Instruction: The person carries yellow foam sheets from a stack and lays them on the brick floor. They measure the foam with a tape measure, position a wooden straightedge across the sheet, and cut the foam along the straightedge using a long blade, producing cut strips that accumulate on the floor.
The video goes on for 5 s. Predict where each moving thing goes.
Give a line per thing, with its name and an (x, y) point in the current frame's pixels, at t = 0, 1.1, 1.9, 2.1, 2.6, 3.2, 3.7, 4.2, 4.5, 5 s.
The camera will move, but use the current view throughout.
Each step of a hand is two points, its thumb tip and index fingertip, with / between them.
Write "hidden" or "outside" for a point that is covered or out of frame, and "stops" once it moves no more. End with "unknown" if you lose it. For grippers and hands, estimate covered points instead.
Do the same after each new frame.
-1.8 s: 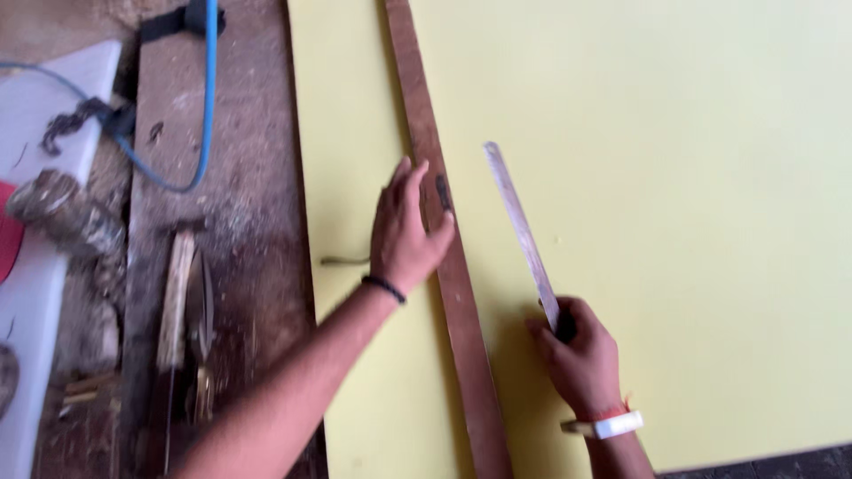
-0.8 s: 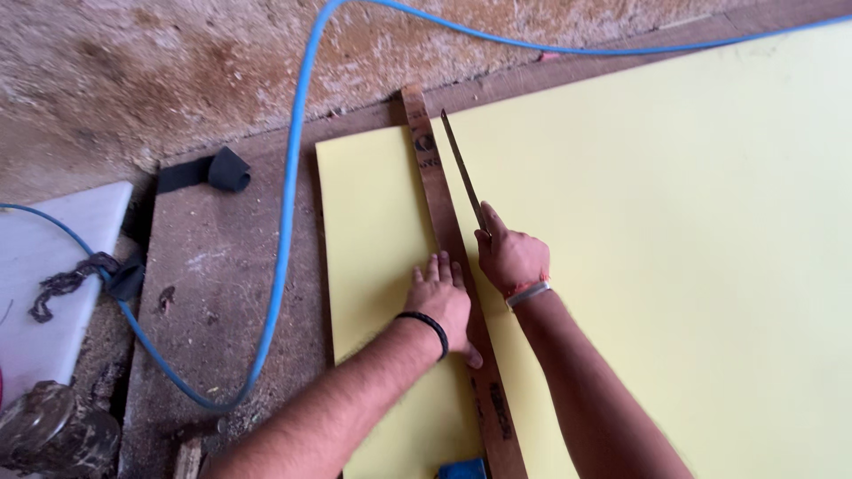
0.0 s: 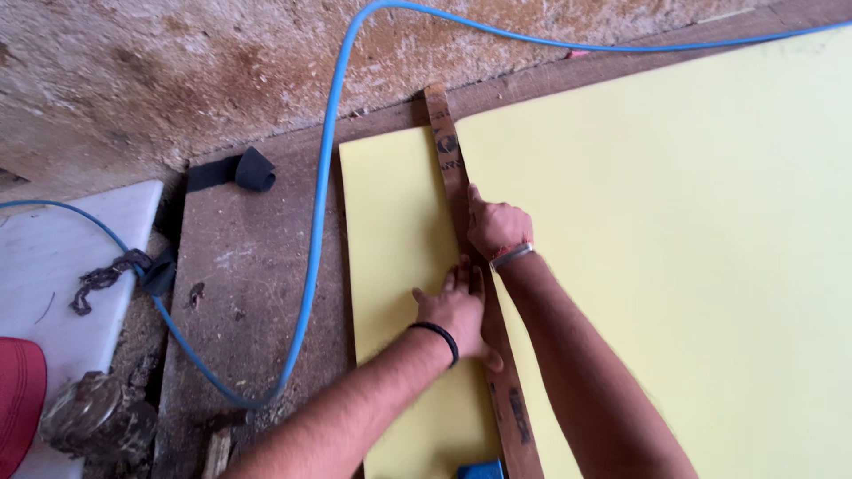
long steel blade: (465, 170) outside outside outside outside outside outside outside outside outside
wooden straightedge: (509, 403) (518, 432) outside (525, 471) (520, 450) (520, 450) (520, 450) (523, 462) (599, 478) outside
blue tape measure: (479, 471) (479, 471) (479, 471) (479, 471) (479, 471) (479, 471) outside outside outside outside
narrow yellow foam strip: (402, 313) (402, 313) (402, 313) (402, 313) (402, 313) (402, 313) (402, 313) (402, 313) (460, 370) (389, 379)
large yellow foam sheet: (686, 259) (686, 259) (686, 259) (686, 259) outside outside outside stops
left hand: (496, 374)/(473, 265) outside/(506, 451) outside outside outside outside outside/(492, 439) (381, 456)/(359, 408) (398, 446)/(361, 414) outside/(303, 451)
right hand: (473, 209)/(470, 184) outside outside outside outside outside outside outside outside outside

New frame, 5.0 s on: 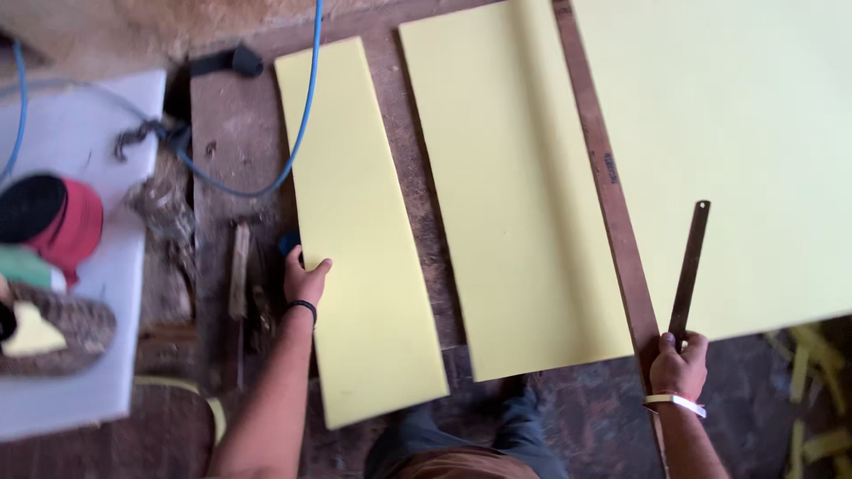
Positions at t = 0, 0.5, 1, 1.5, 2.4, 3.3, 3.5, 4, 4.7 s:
long steel blade: (688, 277) (697, 247) (513, 217) (487, 238) (472, 236) (509, 245) (486, 239) (563, 200) (535, 210)
wooden straightedge: (608, 186) (628, 166) (621, 174) stops
blue tape measure: (289, 245) (289, 245) (289, 245) (289, 245) (289, 245) (367, 241) (448, 269) (422, 261) (432, 266)
narrow yellow foam strip: (357, 226) (353, 209) (347, 214) (345, 209) (343, 206) (357, 211) stops
left hand: (333, 259)/(300, 244) (347, 323)/(317, 325) (347, 350)/(333, 350) (335, 350)/(317, 345) (348, 338)/(326, 326) (372, 253)/(389, 240) (473, 275)/(469, 269) (427, 269)/(428, 270) (438, 274)/(439, 274)
right hand: (666, 336)/(681, 337) (696, 293)/(705, 293) (528, 279)/(523, 268) (495, 296)/(499, 294) (488, 291)/(486, 286) (495, 292)/(496, 289) (479, 289)/(475, 290) (540, 259)/(546, 256) (547, 256)/(553, 256)

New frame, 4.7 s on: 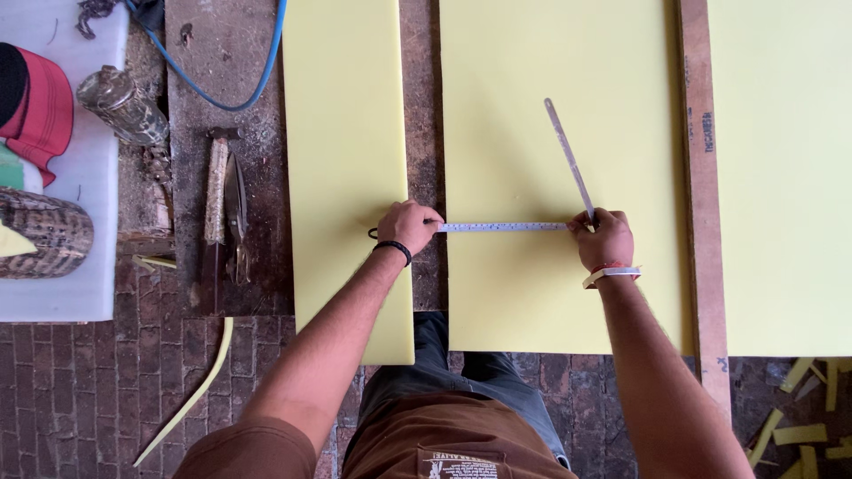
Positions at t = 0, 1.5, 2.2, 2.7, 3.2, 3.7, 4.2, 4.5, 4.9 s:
long steel blade: (571, 164) (561, 167) (561, 166) (553, 170) (550, 171) (562, 173) (586, 280) (573, 278) (572, 284)
right hand: (571, 224)/(578, 224) (562, 225)/(571, 223) (565, 221)/(574, 221) (558, 223)/(567, 223) (553, 223)/(562, 225) (563, 224)/(575, 218) (576, 330)/(587, 309) (575, 331)/(583, 307) (573, 343)/(579, 318)

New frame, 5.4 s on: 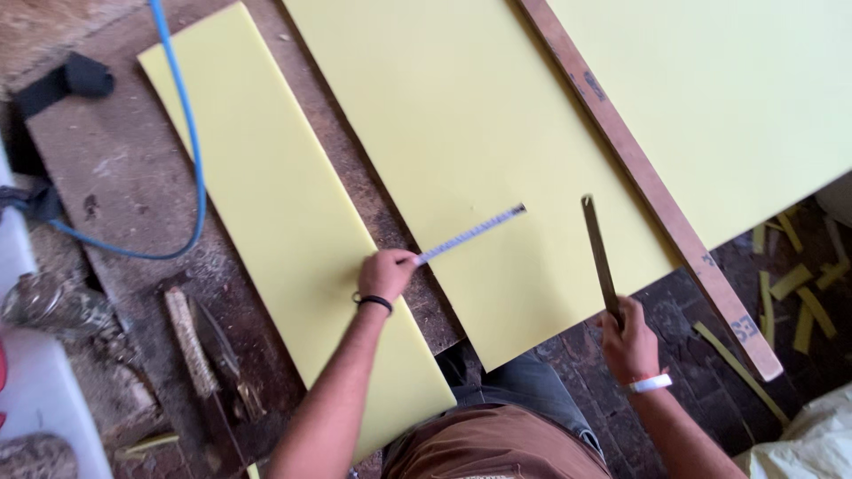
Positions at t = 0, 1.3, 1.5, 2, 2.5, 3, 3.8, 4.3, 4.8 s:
long steel blade: (602, 263) (454, 79) (448, 77) (472, 104) (579, 92) (452, 156) (475, 191) (464, 205) (470, 202)
wooden straightedge: (599, 106) (599, 106) (599, 106) (599, 106) (603, 125) (468, 155) stops
blue tape measure: (403, 263) (310, 95) (312, 95) (312, 97) (285, 152) (284, 174) stops
left hand: (416, 261)/(415, 258) (327, 103)/(328, 104) (328, 104)/(328, 107) (329, 105)/(327, 105) (306, 151)/(284, 144) (443, 187)/(424, 159) (453, 156)/(419, 129) (460, 141)/(425, 106) (462, 141)/(429, 107)
right hand: (607, 315)/(614, 299) (475, 122)/(473, 103) (471, 116)/(466, 98) (498, 145)/(497, 127) (589, 141)/(609, 126) (471, 196)/(490, 180) (494, 233)/(508, 209) (493, 244)/(505, 212) (497, 242)/(505, 214)

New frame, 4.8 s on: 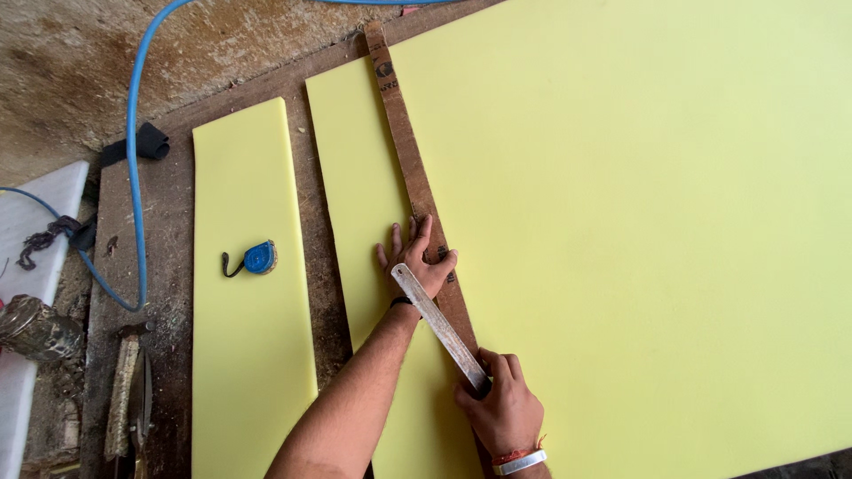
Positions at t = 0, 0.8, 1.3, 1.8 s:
long steel blade: (441, 327) (554, 296) (490, 266) (478, 228)
left hand: (454, 255)/(427, 214) (512, 424)/(461, 361) (441, 284)/(422, 238) (430, 226)/(411, 149)
right hand: (461, 385)/(480, 351) (535, 369)/(554, 356) (504, 369)/(506, 353) (510, 309)/(490, 299)

